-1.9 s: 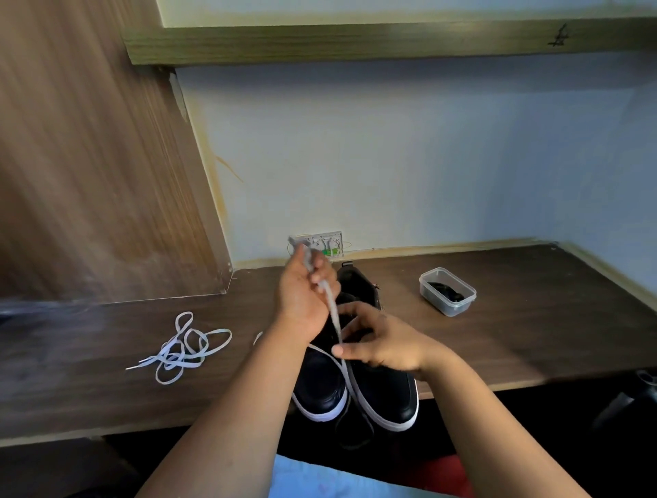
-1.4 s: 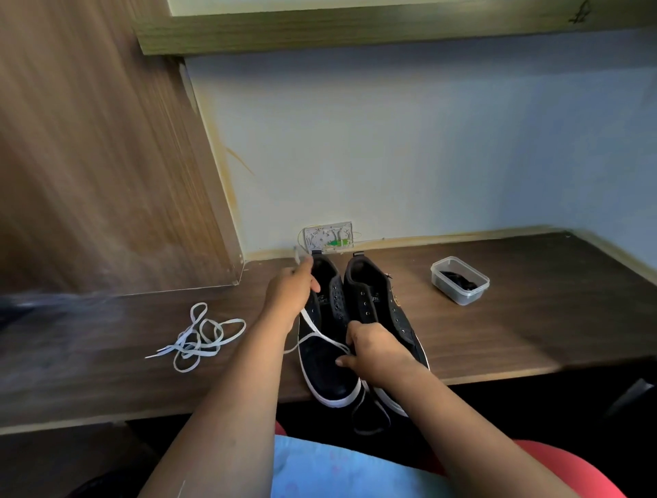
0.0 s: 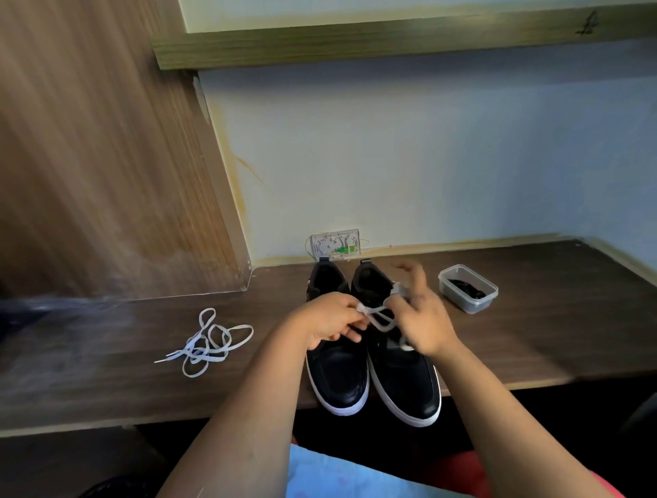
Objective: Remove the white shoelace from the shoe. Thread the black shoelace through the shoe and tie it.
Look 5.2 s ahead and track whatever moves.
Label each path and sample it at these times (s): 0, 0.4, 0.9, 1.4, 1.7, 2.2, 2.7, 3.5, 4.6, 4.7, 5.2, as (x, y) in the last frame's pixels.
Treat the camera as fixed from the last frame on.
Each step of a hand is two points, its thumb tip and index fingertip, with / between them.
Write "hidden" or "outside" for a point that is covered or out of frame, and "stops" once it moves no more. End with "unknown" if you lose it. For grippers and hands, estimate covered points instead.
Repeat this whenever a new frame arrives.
white shoelace: (381, 313) (316, 328) (187, 309) (209, 340) (192, 366) outside outside hidden hidden hidden hidden
white shoelace: (206, 343) (206, 343) (206, 343) (205, 346) (191, 374) outside outside hidden hidden hidden hidden
black shoelace: (467, 289) (467, 289) (467, 289) (467, 289) (467, 289) (467, 289) (467, 289) (467, 289) (465, 286) (467, 278) (494, 212)
left hand: (365, 313)/(370, 319) (299, 309)/(299, 324) (185, 355)/(166, 355) (209, 376)/(191, 324) (183, 386)/(182, 365) outside outside (271, 337)/(272, 307) (438, 282)/(430, 258) (443, 277)/(436, 255) (465, 252)/(468, 264)
right hand: (392, 296)/(389, 274) (315, 312)/(315, 332) (173, 311)/(183, 315) (217, 369)/(209, 320) (181, 381)/(195, 374) outside (25, 497)/(27, 486) (283, 335)/(293, 324) (468, 269)/(468, 270) (475, 254)/(474, 256) (552, 146)/(547, 152)

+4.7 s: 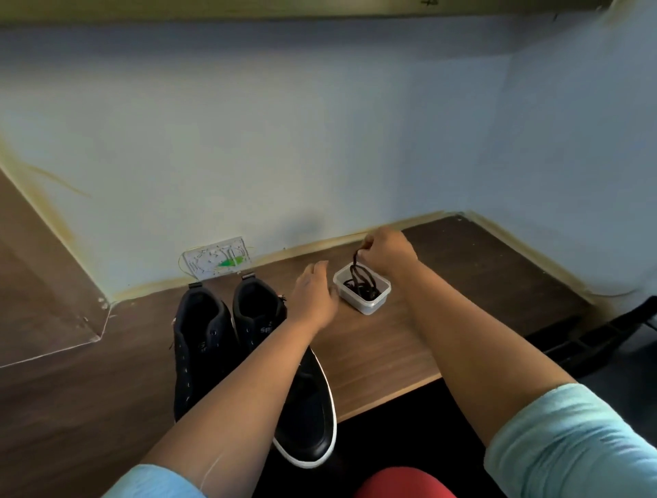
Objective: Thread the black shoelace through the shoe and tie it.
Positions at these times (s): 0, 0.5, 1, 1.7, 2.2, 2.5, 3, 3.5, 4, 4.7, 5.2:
black shoelace: (359, 277) (374, 207) (375, 212) (383, 215) (372, 195) (377, 180) (371, 199) (342, 213) (111, 392) outside outside
left hand: (334, 282)/(326, 258) (353, 251)/(358, 263) (354, 202)/(359, 192) (381, 161)/(396, 166) (375, 213)/(379, 225) (366, 162)/(385, 156) (369, 214)/(370, 203) (343, 166)/(358, 173) (119, 328)/(134, 330) (133, 385)/(143, 400) (106, 368)/(100, 347)
right hand: (364, 252)/(364, 252) (413, 135)/(408, 142) (373, 212)/(367, 221) (361, 238)/(364, 235) (382, 146)/(373, 145) (356, 244)/(367, 223) (371, 175)/(351, 167) (338, 228)/(337, 221) (217, 345)/(204, 335) (126, 379)/(129, 383) (178, 360)/(183, 390)

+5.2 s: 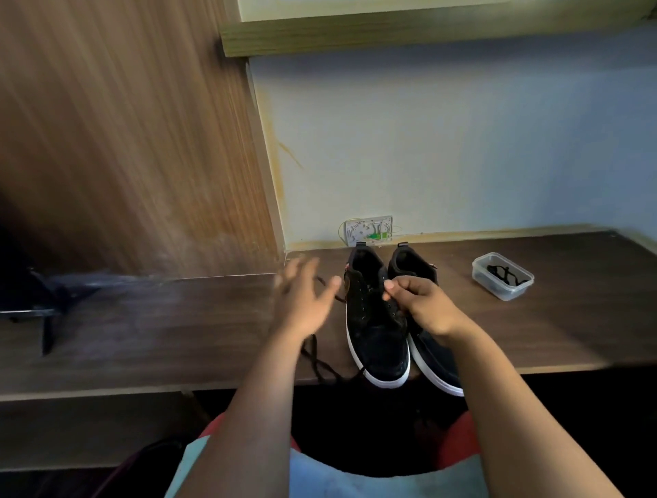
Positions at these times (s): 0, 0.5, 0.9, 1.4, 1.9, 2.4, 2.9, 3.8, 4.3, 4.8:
black shoelace: (318, 359) (310, 326) (322, 321) (331, 332) (320, 331) (308, 328) (304, 330) (310, 335) stops
left hand: (333, 275)/(321, 265) (279, 276)/(284, 274) (286, 252)/(301, 261) (318, 254)/(330, 259) (270, 268)/(269, 270) (364, 282)/(370, 289) (382, 295)/(386, 307) (388, 310)/(383, 316) (392, 307)/(389, 310) (391, 310)/(385, 318)
right hand: (383, 280)/(384, 301) (407, 269)/(407, 289) (400, 274)/(403, 293) (390, 275)/(392, 295) (403, 293)/(399, 307) (392, 298)/(391, 299) (392, 298)/(392, 298) (409, 314)/(404, 303) (405, 309)/(401, 306) (434, 287)/(428, 289)

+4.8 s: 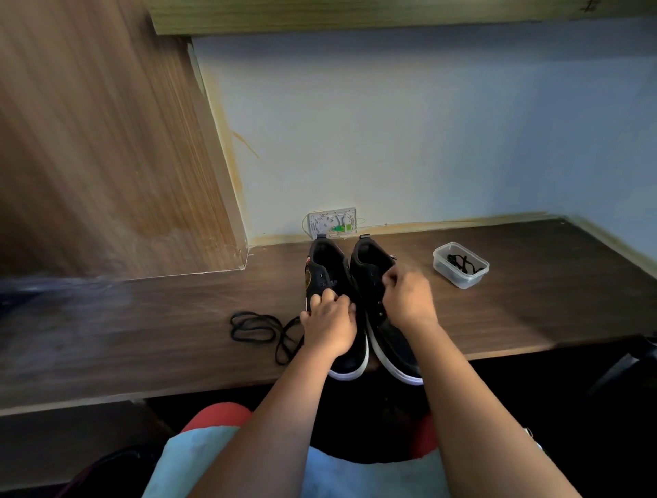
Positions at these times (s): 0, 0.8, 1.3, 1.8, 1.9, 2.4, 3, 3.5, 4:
black shoelace: (269, 331) (361, 308) (264, 334) (448, 261) (429, 268) (349, 251) (374, 198) (423, 72) (416, 103)
left hand: (351, 303)/(345, 310) (344, 299)/(344, 308) (338, 300)/(344, 311) (344, 299)/(345, 314) (346, 297)/(348, 313) (330, 168)/(340, 177) outside unknown
right hand: (392, 278)/(387, 280) (400, 185)/(395, 195) (371, 305)/(370, 304) (513, 224)/(500, 226) (458, 223)/(446, 227) (444, 189)/(419, 180) outside unknown

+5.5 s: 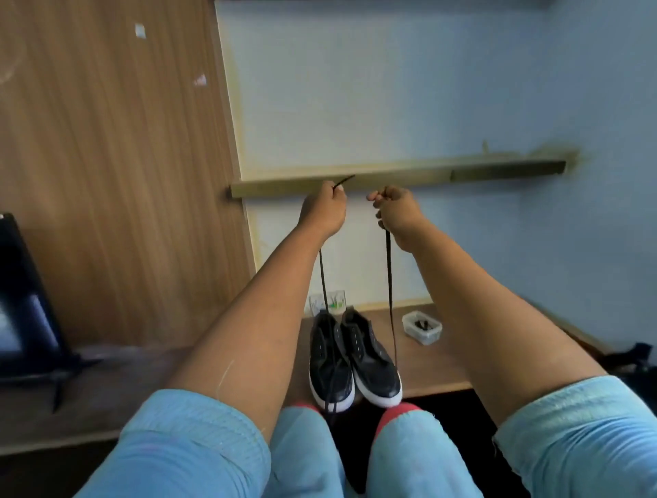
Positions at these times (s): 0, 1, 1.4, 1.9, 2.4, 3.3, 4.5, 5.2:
black shoelace: (326, 298) (355, 377) (369, 341) (350, 234) (366, 186) (365, 192) (345, 370) (377, 363)
left hand: (336, 184)/(340, 197) (333, 354)/(329, 361) (325, 275)/(335, 285) (341, 97)/(352, 100) (368, 20)/(367, 24) (377, 20)/(383, 28) (332, 336)/(325, 339) (313, 365)/(308, 360)
right hand: (385, 203)/(370, 204) (369, 335)/(367, 345) (370, 280)/(355, 276) (390, 75)/(382, 66) (380, 11)/outside (389, 5)/outside (338, 338)/(335, 343) (323, 357)/(327, 360)

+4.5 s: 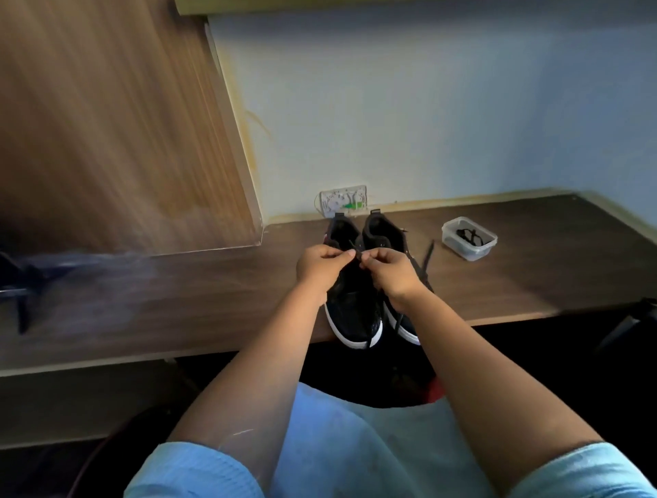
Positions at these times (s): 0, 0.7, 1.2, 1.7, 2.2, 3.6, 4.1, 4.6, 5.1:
black shoelace: (372, 298) (414, 289) (413, 289) (413, 289) (415, 287) (336, 291) (306, 307) (335, 290) (302, 306)
left hand: (356, 254)/(346, 257) (328, 287)/(322, 282) (328, 284)/(326, 278) (320, 286)/(325, 277) (331, 272)/(323, 285) (313, 290)/(309, 290) (287, 258)/(289, 263) (326, 279)/(325, 285) (284, 293)/(279, 295)
right hand: (364, 256)/(359, 262) (342, 278)/(346, 280) (344, 276)/(349, 276) (336, 283)/(339, 283) (341, 284)/(345, 286) (346, 276)/(345, 289) (345, 280)/(347, 293) (343, 280)/(345, 290) (354, 273)/(346, 276)

